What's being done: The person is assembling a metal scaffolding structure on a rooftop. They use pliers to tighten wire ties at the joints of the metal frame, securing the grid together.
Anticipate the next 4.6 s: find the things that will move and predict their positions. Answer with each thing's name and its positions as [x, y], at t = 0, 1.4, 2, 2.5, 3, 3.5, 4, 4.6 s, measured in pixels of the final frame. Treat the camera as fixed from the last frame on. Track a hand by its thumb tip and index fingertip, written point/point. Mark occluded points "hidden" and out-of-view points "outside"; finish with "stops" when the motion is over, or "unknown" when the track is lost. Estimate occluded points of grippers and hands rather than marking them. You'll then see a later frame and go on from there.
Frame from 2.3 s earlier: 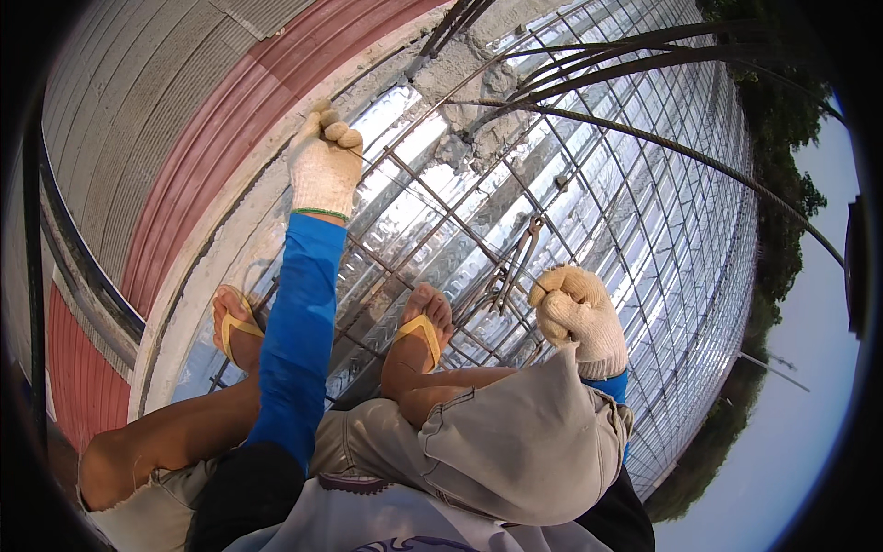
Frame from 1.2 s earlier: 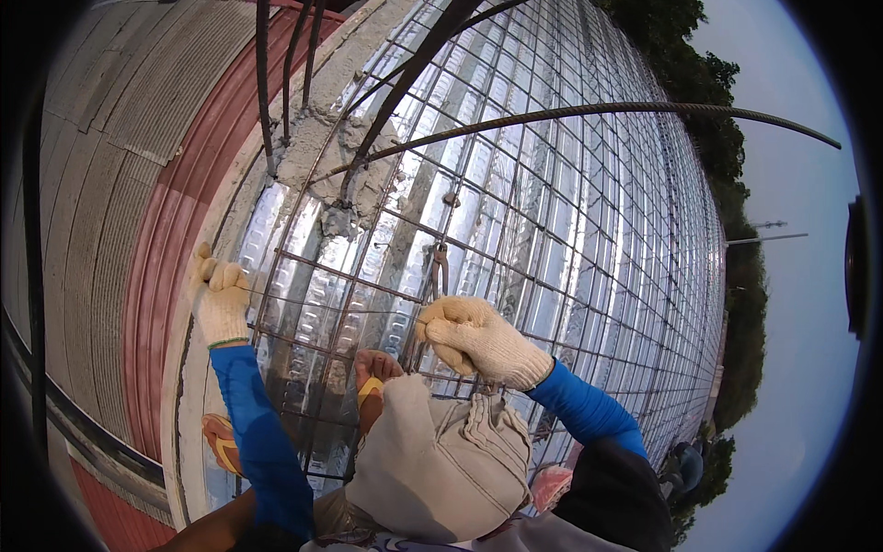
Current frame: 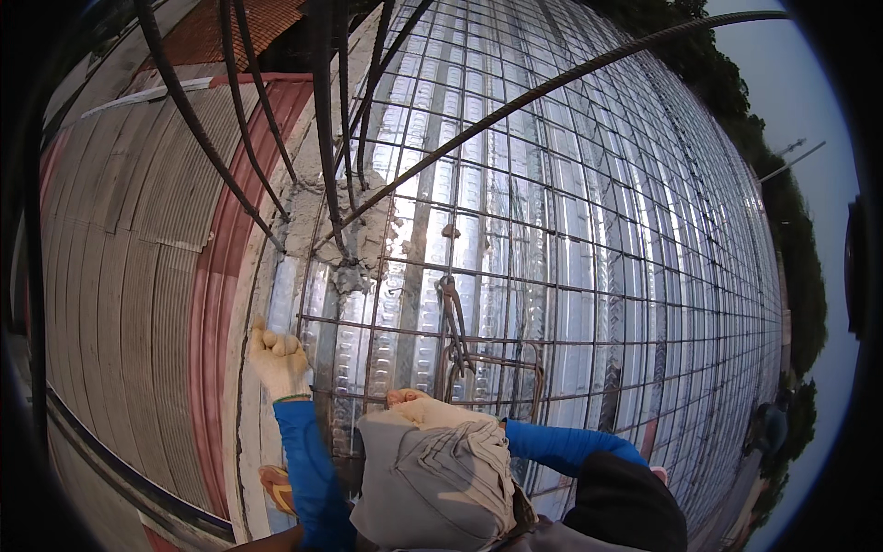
bundle of dark tie wires: [533, 342] [533, 342] [533, 342] [533, 342] [533, 342] [533, 342] [524, 349] [607, 362]
short length of thin tie wire: [345, 393] [342, 398] [346, 406] [349, 404] [367, 384] hidden hidden hidden
left hand: [255, 327]/[258, 316] [262, 340]/[269, 337] [257, 325]/[260, 314] [273, 326]/[275, 330] [285, 320]/[280, 318] [328, 324]/[334, 319] [372, 322]/[380, 317] [397, 298]/[406, 298]
right hand: [395, 418]/[384, 415] [397, 417]/[393, 417] [411, 419]/[399, 410] [398, 401]/[402, 399] [424, 408]/[429, 396] [504, 353]/[539, 346] [517, 354]/[528, 352] [610, 341]/[606, 343]

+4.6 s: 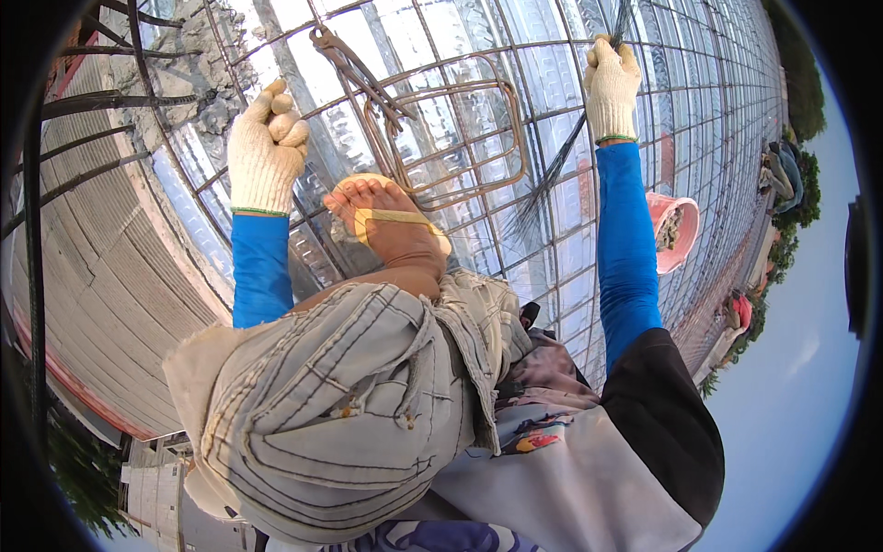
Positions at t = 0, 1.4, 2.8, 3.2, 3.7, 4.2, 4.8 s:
rusty metal pincer pliers: [356, 72] [352, 56] [193, 511] outside outside outside outside
bundle of dark tie wires: [604, 66] [501, 75] stops
left hand: [270, 90]/[284, 81] [112, 458]/[103, 453] [282, 472]/[272, 470] [361, 525]/[346, 522] [428, 551]/[418, 547] [521, 505]/[517, 508] [594, 471]/[590, 472]
right hand: [599, 39]/[594, 41] [368, 85]/[396, 57] [213, 483]/[225, 453] outside/[209, 528] outside outside outside

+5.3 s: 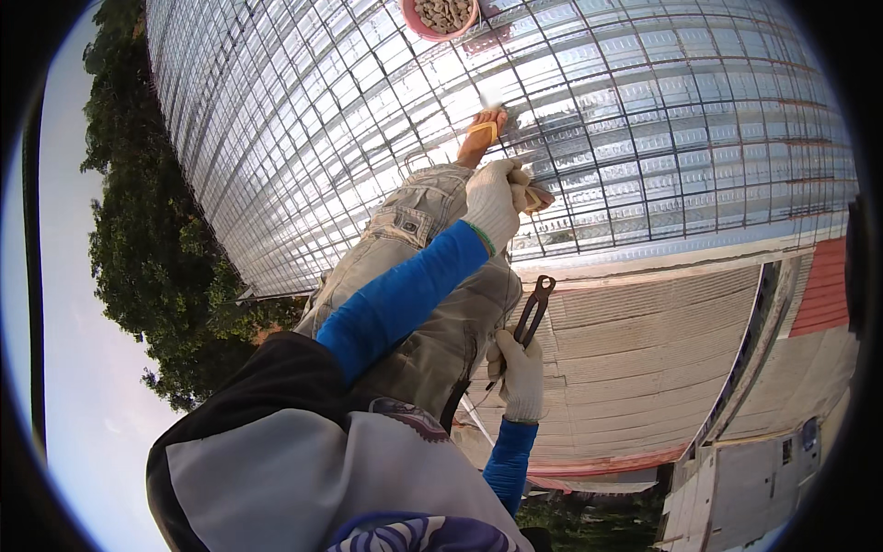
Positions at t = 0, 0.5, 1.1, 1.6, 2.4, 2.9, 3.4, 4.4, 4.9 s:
rusty metal pincer pliers: [531, 315] [522, 279] [468, 209] [654, 263] [617, 272] [597, 313] [638, 332] [773, 278] [797, 269]
bundle of dark tie wires: [416, 129] [416, 129] [416, 129] [416, 129] [407, 125] [389, 120] [469, 58] outside outside
short length of thin tie wire: hidden [481, 224] [422, 171] [629, 255] [604, 250] [591, 265] [641, 286] [769, 245] [792, 237]
left hand: [512, 163]/[516, 165] [463, 136]/[469, 135] [423, 81]/[438, 95] [435, 131]/[428, 117] [414, 119]/[411, 117] [394, 115]/[393, 111] [497, 50]/[489, 50] outside outside
right hand: [502, 334]/[500, 337] [490, 307]/[486, 306] [427, 234]/[426, 241] [628, 278]/[628, 281] [592, 209]/[587, 209] [573, 311]/[570, 315] [617, 326]/[612, 330] [766, 270]/[761, 274] [792, 260]/[788, 265]

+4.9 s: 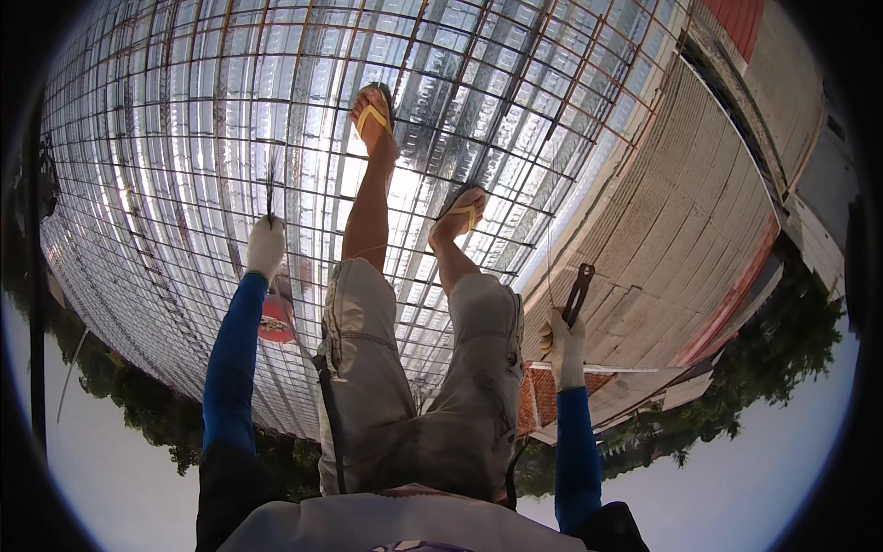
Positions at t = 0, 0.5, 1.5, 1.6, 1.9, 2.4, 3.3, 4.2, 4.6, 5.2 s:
rusty metal pincer pliers: [575, 297] [572, 243] [582, 107] [578, 104] [555, 109] [555, 178] [527, 171] [551, 189] [543, 174] [543, 174]
bundle of dark tie wires: [270, 229] [286, 140] [272, 126] [274, 123] hidden hidden hidden hidden hidden hidden
short length of thin tie wire: [549, 273] [538, 224] [546, 111] [544, 109] [495, 74] [518, 143] [505, 158] [523, 162] [516, 145] [503, 155]
left hand: [276, 217]/[278, 226] [292, 128]/[293, 136] [273, 89]/[266, 90] [277, 87]/[269, 86] [442, 38]/[475, 9] [478, 86]/[495, 84] [482, 115]/[491, 118] [485, 130]/[494, 133] [498, 114]/[508, 115] [470, 111]/[480, 114]
right hand: [553, 310]/[553, 315] [549, 260]/[550, 260] [558, 121]/[557, 123] [553, 118]/[552, 120] [544, 127]/[545, 127] [537, 187]/[533, 194] [514, 182]/[511, 182] [537, 189]/[545, 202] [522, 166]/[527, 161] [517, 187]/[519, 179]

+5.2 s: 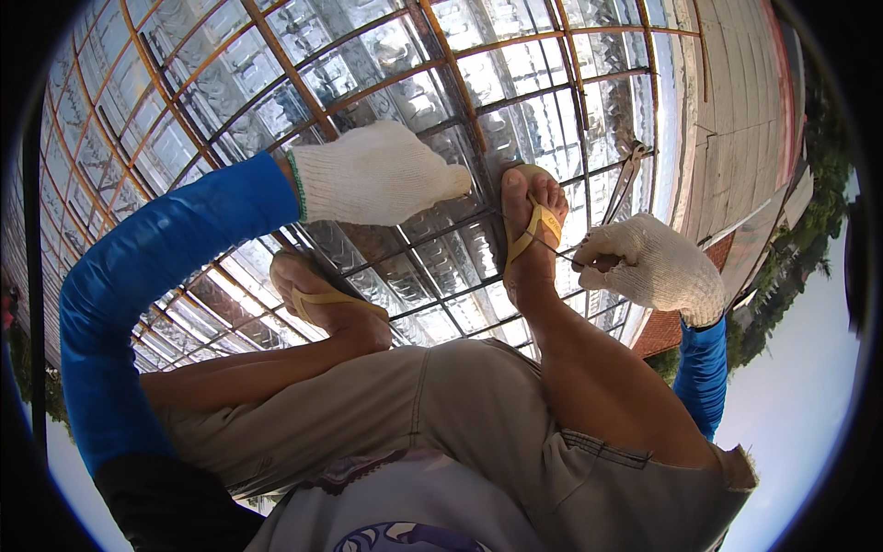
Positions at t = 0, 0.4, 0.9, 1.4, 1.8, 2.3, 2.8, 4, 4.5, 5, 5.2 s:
short length of thin tie wire: [531, 237] [543, 163] [528, 111] [517, 111] [584, 104] [583, 109] [512, 84] [434, 59] [425, 66] [457, 70] [465, 72]
left hand: [419, 193]/[439, 183] [443, 144]/[457, 133] [465, 114]/[471, 106] [429, 108]/[433, 96] [373, 64]/[373, 50] [400, 44]/[393, 40] [392, 50]/[388, 31] [389, 72]/[381, 46] [381, 67]/[372, 35] [381, 65]/[371, 53] [398, 54]/[389, 59]
right hand: [590, 283]/[585, 257] [611, 206]/[602, 182] [570, 126]/[556, 108] [566, 127]/[553, 117] [610, 125]/[603, 116] [608, 123]/[600, 115] [541, 97]/[536, 87] [496, 71]/[492, 68] [493, 69]/[485, 66] [496, 74]/[487, 68] [506, 76]/[497, 69]

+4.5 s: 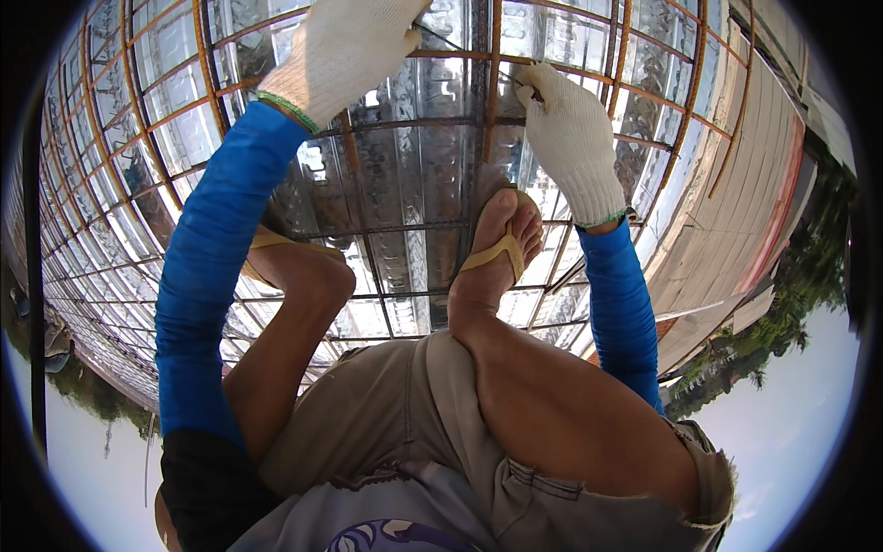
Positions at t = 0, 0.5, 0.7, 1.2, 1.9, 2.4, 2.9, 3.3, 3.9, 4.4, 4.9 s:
short length of thin tie wire: [469, 54] [497, 71] [506, 77] [512, 63] [525, 69] [518, 57] [524, 74] [514, 62] stops
left hand: [429, 33]/[433, 1] [428, 33]/[422, 18] [452, 29]/[438, 31] [477, 42]/[476, 46] [486, 36]/[489, 35] [492, 62]/[496, 46] [497, 75]/[508, 58] [515, 73]/[505, 61] [515, 53]/[508, 37] [510, 38]/[505, 38] [509, 43]/[507, 40]
right hand: [530, 86]/[523, 80] [531, 92]/[526, 83] [541, 98]/[535, 88] [544, 76]/[541, 70] [559, 83]/[559, 78] [550, 62]/[548, 46] [543, 93]/[543, 80] [530, 61]/[534, 38] [521, 78]/[525, 59] [513, 66]/[523, 57] [499, 74]/[513, 59]

